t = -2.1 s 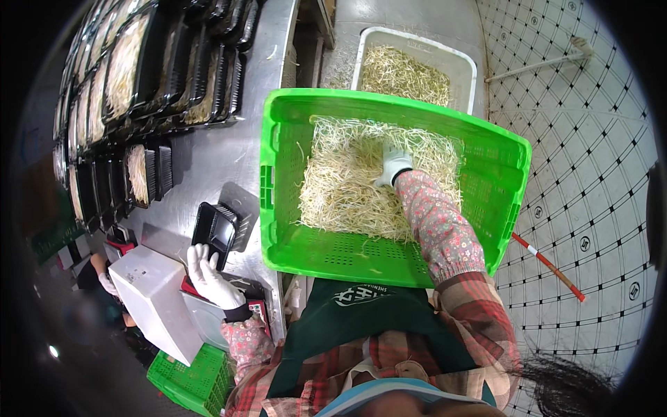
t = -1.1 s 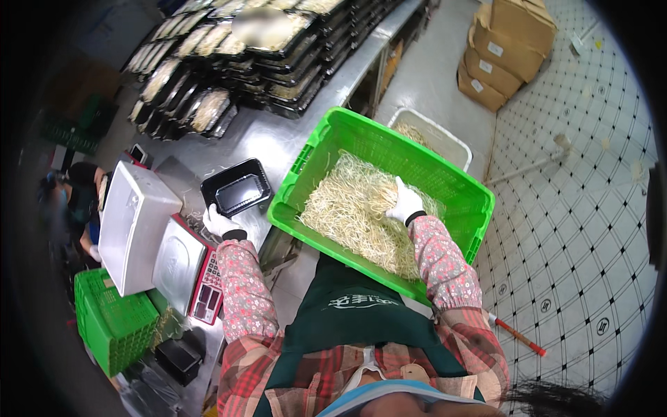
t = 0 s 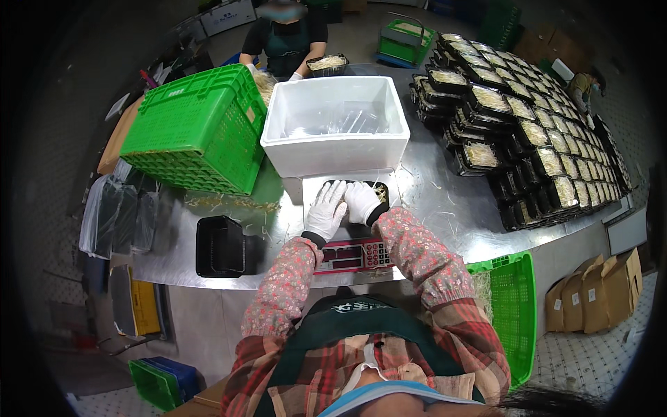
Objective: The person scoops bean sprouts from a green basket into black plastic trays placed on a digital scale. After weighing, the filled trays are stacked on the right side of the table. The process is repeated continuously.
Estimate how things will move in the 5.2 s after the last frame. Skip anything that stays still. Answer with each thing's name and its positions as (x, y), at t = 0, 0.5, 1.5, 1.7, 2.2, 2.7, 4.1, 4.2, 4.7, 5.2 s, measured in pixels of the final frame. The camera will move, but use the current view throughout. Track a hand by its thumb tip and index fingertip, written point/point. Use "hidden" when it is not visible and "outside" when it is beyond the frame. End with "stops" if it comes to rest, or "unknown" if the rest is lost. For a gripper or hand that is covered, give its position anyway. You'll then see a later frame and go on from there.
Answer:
left hand: (343, 204)/(337, 181) (342, 203)/(341, 186) (370, 211)/(356, 184) (373, 216)/(355, 182) (329, 211)/(297, 183) (322, 213)/(308, 191) (331, 207)/(326, 182) (340, 208)/(333, 184) (358, 206)/(356, 182) (276, 213)/(269, 200)
right hand: (349, 214)/(346, 192) (349, 219)/(348, 189) (391, 209)/(384, 190) (389, 205)/(388, 201) (377, 172)/(375, 168) (369, 184)/(362, 172) (395, 181)/(392, 176) (402, 175)/(400, 169) (395, 210)/(402, 200) (412, 176)/(412, 177)

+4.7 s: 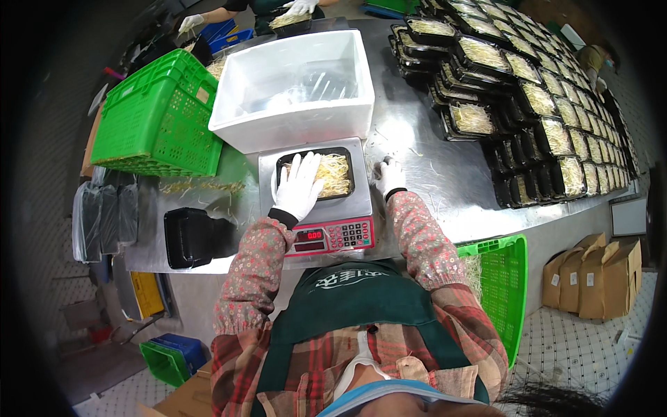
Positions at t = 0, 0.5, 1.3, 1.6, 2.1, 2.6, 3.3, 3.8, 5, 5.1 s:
clear plastic lid: hidden hidden hidden hidden hidden hidden (310, 90) (312, 85) (314, 178) (316, 178)
left hand: (319, 184)/(315, 157) (225, 205)/(219, 191) (250, 194)/(241, 176) (237, 203)/(227, 187) (252, 196)/(244, 179) (314, 173)/(315, 157) (324, 187)/(317, 164) (291, 171)/(282, 147) (282, 170)/(282, 168) (283, 170)/(282, 167)
right hand: (371, 178)/(379, 167) (384, 145)/(384, 146) (340, 173)/(349, 166) (358, 159)/(363, 156) (330, 168)/(331, 163) (327, 177)/(321, 157) (330, 107)/(327, 96) (334, 80)/(329, 74) (336, 149)/(338, 152) (337, 148)/(338, 151)

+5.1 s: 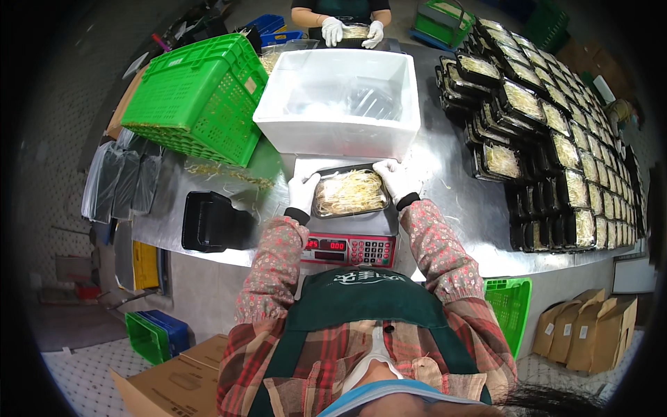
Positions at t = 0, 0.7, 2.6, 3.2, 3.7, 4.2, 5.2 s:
black plastic tray: (350, 192) (352, 193) (495, 159) (512, 155) stops
bunch of bean sprouts: (350, 193) (358, 194) (494, 158) (516, 153) stops
clear plastic lid: (350, 190) (355, 192) (496, 158) (516, 153) stops
black plastic tray: (206, 221) (206, 221) (206, 221) (206, 221) (204, 225) (242, 143) (432, 207)
left hand: (317, 176)/(316, 172) (351, 195)/(348, 168) (395, 230)/(397, 219) (240, 212)/(210, 208) (211, 230)/(207, 241) (243, 170)/(242, 166) (447, 331)/(470, 322)
right hand: (373, 166)/(374, 169) (385, 206)/(381, 184) (499, 176)/(497, 174) (509, 201)/(505, 199) (375, 204)/(376, 189) (369, 191)/(387, 171) (437, 374)/(454, 374)

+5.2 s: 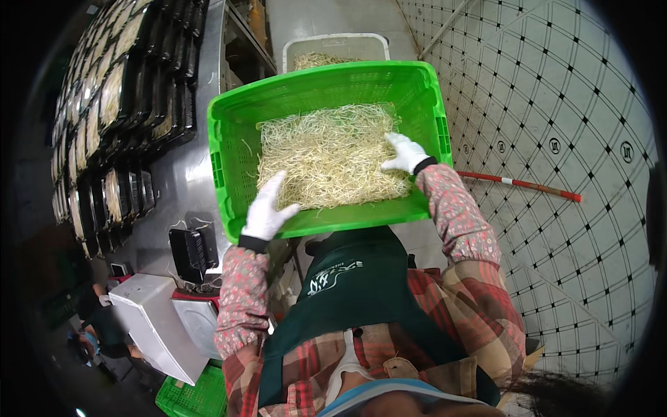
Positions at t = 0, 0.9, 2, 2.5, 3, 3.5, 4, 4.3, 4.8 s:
left hand: (294, 208)/(280, 175) (353, 201)/(353, 209) (343, 178)/(351, 194) (340, 184)/(354, 189) (338, 151)/(360, 146) (311, 168)/(331, 175) (333, 151)/(352, 152) (328, 158)/(342, 151) (294, 167)/(289, 153)
right hand: (384, 166)/(387, 134) (343, 161)/(353, 157) (348, 140)/(361, 149) (346, 156)/(357, 153) (366, 125)/(378, 130) (350, 166)/(350, 163) (344, 139)/(358, 125) (328, 146)/(332, 138) (317, 137)/(316, 122)

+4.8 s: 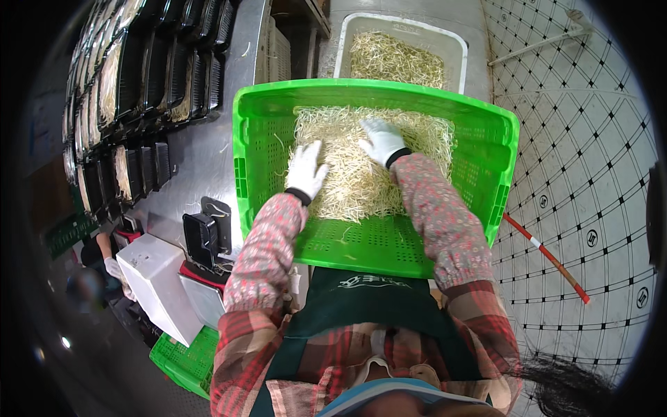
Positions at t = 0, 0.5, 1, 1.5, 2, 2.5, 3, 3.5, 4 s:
bunch of bean sprouts: hidden hidden hidden (349, 161) (339, 162) (349, 162) (331, 168) (345, 158) (346, 161)
left hand: (327, 172)/(325, 154) (320, 144)/(311, 130) (342, 223)/(334, 170) (323, 195)/(320, 175) (337, 185)/(336, 134) (336, 180)/(328, 159) (326, 208)/(337, 169) (343, 172)/(327, 142) (342, 182)/(331, 156)
right hand: (360, 145)/(364, 125) (344, 137)/(347, 127) (367, 215)/(361, 171) (378, 162)/(378, 144) (358, 181)/(343, 133) (373, 164)/(364, 142) (350, 165)/(333, 136) (366, 162)/(361, 146) (357, 137)/(350, 122)

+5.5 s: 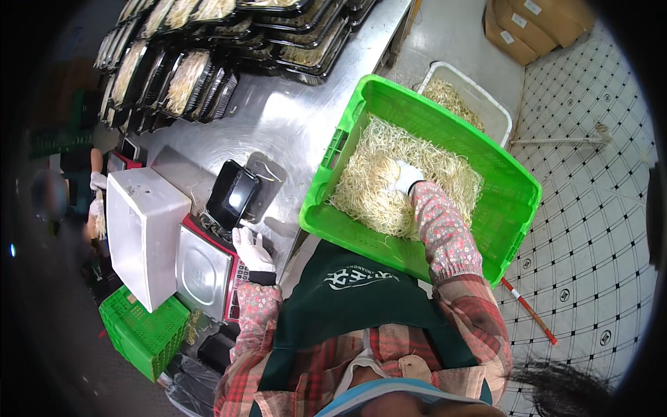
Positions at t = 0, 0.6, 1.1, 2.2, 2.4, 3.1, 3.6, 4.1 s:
black plastic tray: (231, 194) (230, 184) (236, 196) (186, 304) (181, 312) (181, 312) (191, 284) (192, 283)
bunch of bean sprouts: (384, 173) (413, 167) (393, 151) (199, 276) (197, 278) (198, 279) (197, 266) (185, 295)
left hand: (243, 230)/(236, 226) (222, 202)/(229, 204) (223, 212)/(211, 210) (201, 278)/(181, 274) (202, 278)/(181, 274) (214, 277)/(184, 269) (209, 265)/(186, 261) (195, 301)/(172, 303)
right hand: (389, 190)/(398, 159) (418, 184)/(427, 150) (403, 174)/(404, 125) (215, 280)/(193, 270) (204, 278)/(180, 272) (218, 271)/(174, 264) (201, 249)/(199, 245) (161, 274)/(160, 270)

